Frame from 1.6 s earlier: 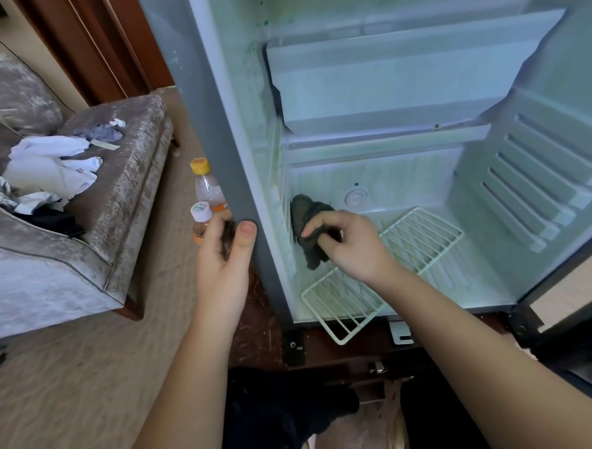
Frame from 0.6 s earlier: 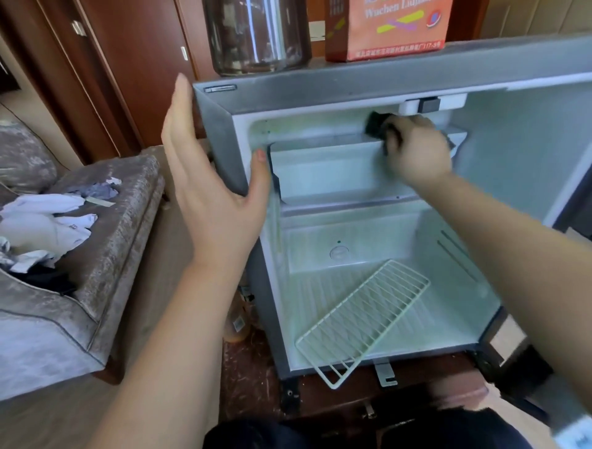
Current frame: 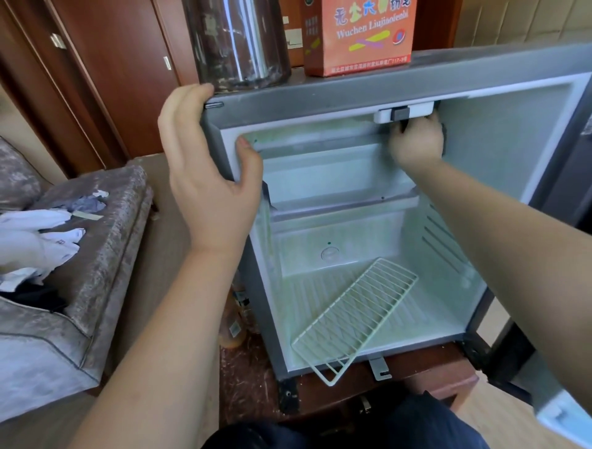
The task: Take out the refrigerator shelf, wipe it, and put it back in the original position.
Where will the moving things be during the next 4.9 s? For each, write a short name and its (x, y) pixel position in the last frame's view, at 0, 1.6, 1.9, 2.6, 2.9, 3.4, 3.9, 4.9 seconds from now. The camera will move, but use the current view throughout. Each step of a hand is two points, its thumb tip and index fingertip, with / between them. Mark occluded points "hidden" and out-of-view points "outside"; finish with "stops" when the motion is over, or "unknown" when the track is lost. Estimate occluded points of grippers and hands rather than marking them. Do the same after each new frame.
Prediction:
dark green cleaning cloth: (438, 135) hidden (314, 134) (273, 151) (311, 134) (266, 142) (276, 134) (284, 137)

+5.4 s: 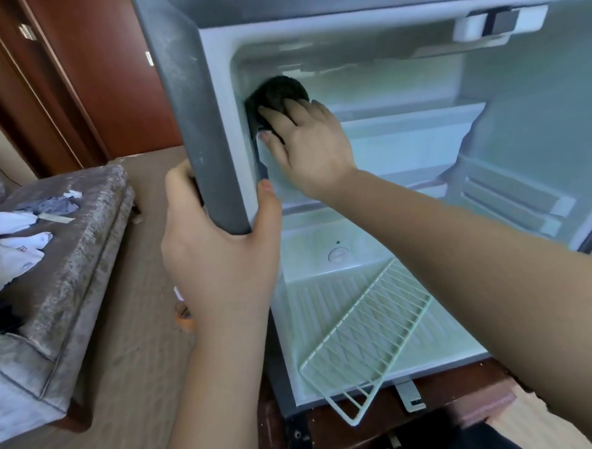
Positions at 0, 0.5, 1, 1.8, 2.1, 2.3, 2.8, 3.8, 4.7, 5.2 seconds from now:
dark green cleaning cloth: (276, 102) (420, 88) (281, 108) (278, 151) (267, 143) (272, 147) (376, 97) (456, 185) (477, 98) (558, 78)
left hand: (266, 182)/(221, 168) (268, 189)/(223, 171) (258, 162)/(221, 171) (225, 84)/(225, 134) (211, 105)/(218, 114) (210, 140)/(172, 103) (395, 70)/outside (446, 145)/(443, 152) (487, 87)/(475, 73) (563, 68)/(570, 41)
right hand: (269, 129)/(272, 115) (437, 86)/(432, 89) (303, 109)/(277, 101) (285, 143)/(250, 110) (274, 111)/(242, 102) (295, 88)/(281, 89) (339, 110)/(341, 112) (499, 199)/(495, 143) outside (571, 214)/outside

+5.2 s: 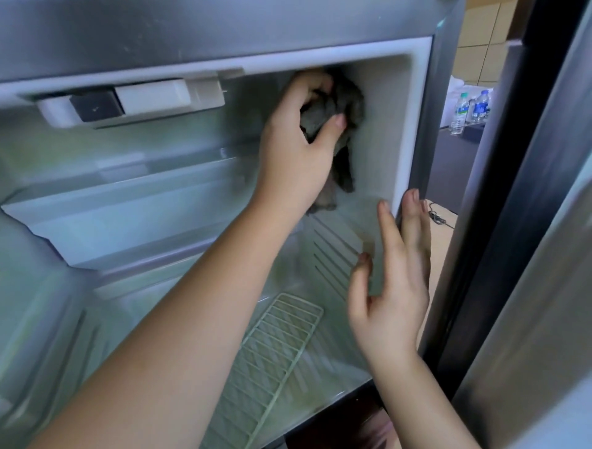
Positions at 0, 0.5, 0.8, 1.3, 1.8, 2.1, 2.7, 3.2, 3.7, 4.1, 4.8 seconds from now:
dark green cleaning cloth: (333, 125) (345, 180) (362, 215) (310, 246) (266, 368) (320, 189) (368, 205) (343, 348) (300, 381) (310, 377) (311, 384)
left hand: (335, 116)/(331, 90) (353, 154)/(342, 142) (356, 202)/(351, 187) (304, 226)/(307, 216) (226, 344)/(258, 324) outside outside outside outside outside/(211, 378) outside/(205, 374)
right hand: (375, 257)/(390, 204) (381, 262)/(389, 209) (385, 263)/(391, 208) (385, 272)/(377, 234) (285, 330)/(290, 319) (331, 200)/(325, 186) (394, 221)/(385, 188) (351, 359)/(347, 341) (324, 375)/(314, 357) (333, 362)/(324, 349) (331, 372)/(322, 358)

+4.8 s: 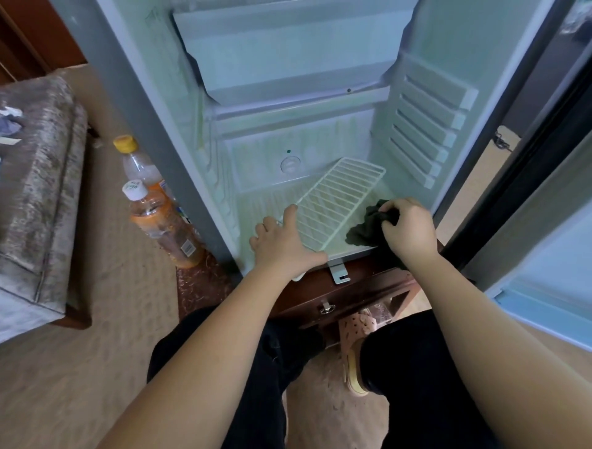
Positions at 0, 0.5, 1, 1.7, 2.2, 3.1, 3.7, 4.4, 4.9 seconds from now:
dark green cleaning cloth: (372, 228) (367, 213) (372, 215) stops
white wire refrigerator shelf: (326, 210) (334, 198) (361, 199) (361, 181) (357, 159) (348, 144) (349, 154) (333, 134) (334, 135)
left hand: (324, 254)/(294, 205) (319, 256)/(289, 200) (315, 278)/(312, 192) (270, 219)/(308, 159) (259, 191)/(306, 135) (262, 170)/(297, 112) (259, 190)/(297, 134) (304, 57)/(279, 40) outside
right hand: (392, 220)/(385, 211) (378, 202)/(387, 176) (424, 217)/(387, 172) (432, 186)/(396, 156) (430, 174)/(401, 133) (423, 172)/(385, 123) (415, 174)/(379, 136) (362, 122)/(362, 90) (371, 79)/(372, 94)

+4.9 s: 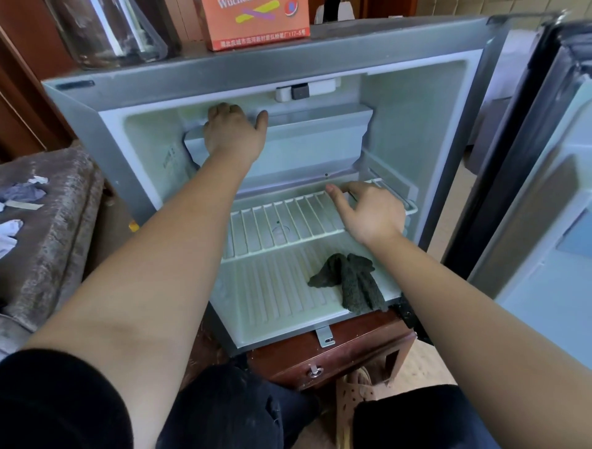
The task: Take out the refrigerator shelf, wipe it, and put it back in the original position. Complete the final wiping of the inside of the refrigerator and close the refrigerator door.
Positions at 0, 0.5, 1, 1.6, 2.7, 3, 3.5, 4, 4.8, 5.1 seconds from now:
dark green cleaning cloth: (352, 280) (352, 280) (352, 280) (352, 280) (352, 280) (352, 280) (337, 262) (254, 259) (320, 332) (309, 317)
white wire refrigerator shelf: (310, 218) (308, 213) (307, 209) (306, 207) (296, 203) (304, 200) (300, 204) stops
left hand: (259, 110)/(230, 114) (254, 115)/(232, 115) (254, 116)/(231, 111) (271, 167)/(249, 153) (262, 197)/(251, 208) (266, 205)/(253, 206) (202, 257)/(163, 243) (200, 263)/(176, 248) (204, 273)/(184, 255) (204, 278)/(188, 260)
right hand: (333, 182)/(338, 187) (339, 175)/(343, 200) (341, 175)/(343, 196) (340, 174)/(345, 177) (268, 118)/(282, 123) (339, 237)/(333, 234) (345, 271)/(343, 252) (266, 267)/(261, 258) (340, 335)/(329, 325) (320, 315)/(315, 305)

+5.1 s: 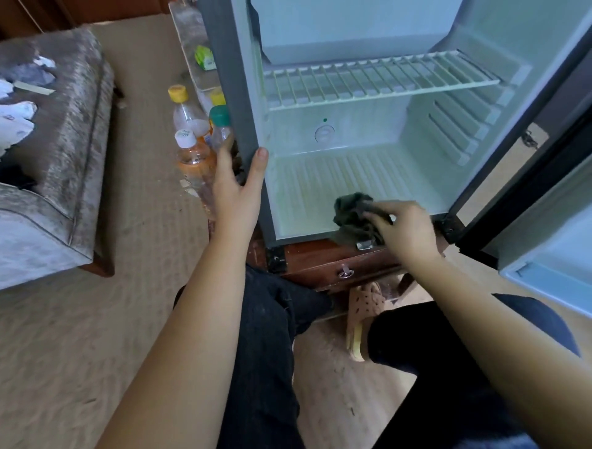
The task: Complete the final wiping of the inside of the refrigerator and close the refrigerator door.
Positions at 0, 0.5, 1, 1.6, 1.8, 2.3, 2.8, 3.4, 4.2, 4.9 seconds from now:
dark green cleaning cloth: (357, 216) (342, 207) (307, 161) (394, 150) (410, 177) (362, 251) (355, 296) (348, 303) (358, 320) (349, 279)
left hand: (261, 150)/(240, 132) (263, 152)/(241, 136) (261, 151)/(238, 135) (259, 154)/(239, 135) (261, 156)/(241, 141) (257, 213)/(264, 216) (343, 286)/(336, 266) (316, 257)/(312, 256) (286, 246)/(291, 255) (239, 223)/(246, 224)
right hand: (369, 214)/(364, 205) (373, 185)/(364, 176) (285, 180)/(280, 168) (386, 164)/(387, 148) (412, 190)/(405, 179) (379, 220)/(372, 218) (366, 235)/(360, 243) (411, 259)/(408, 267) (401, 250)/(399, 246) (449, 225)/(432, 235)

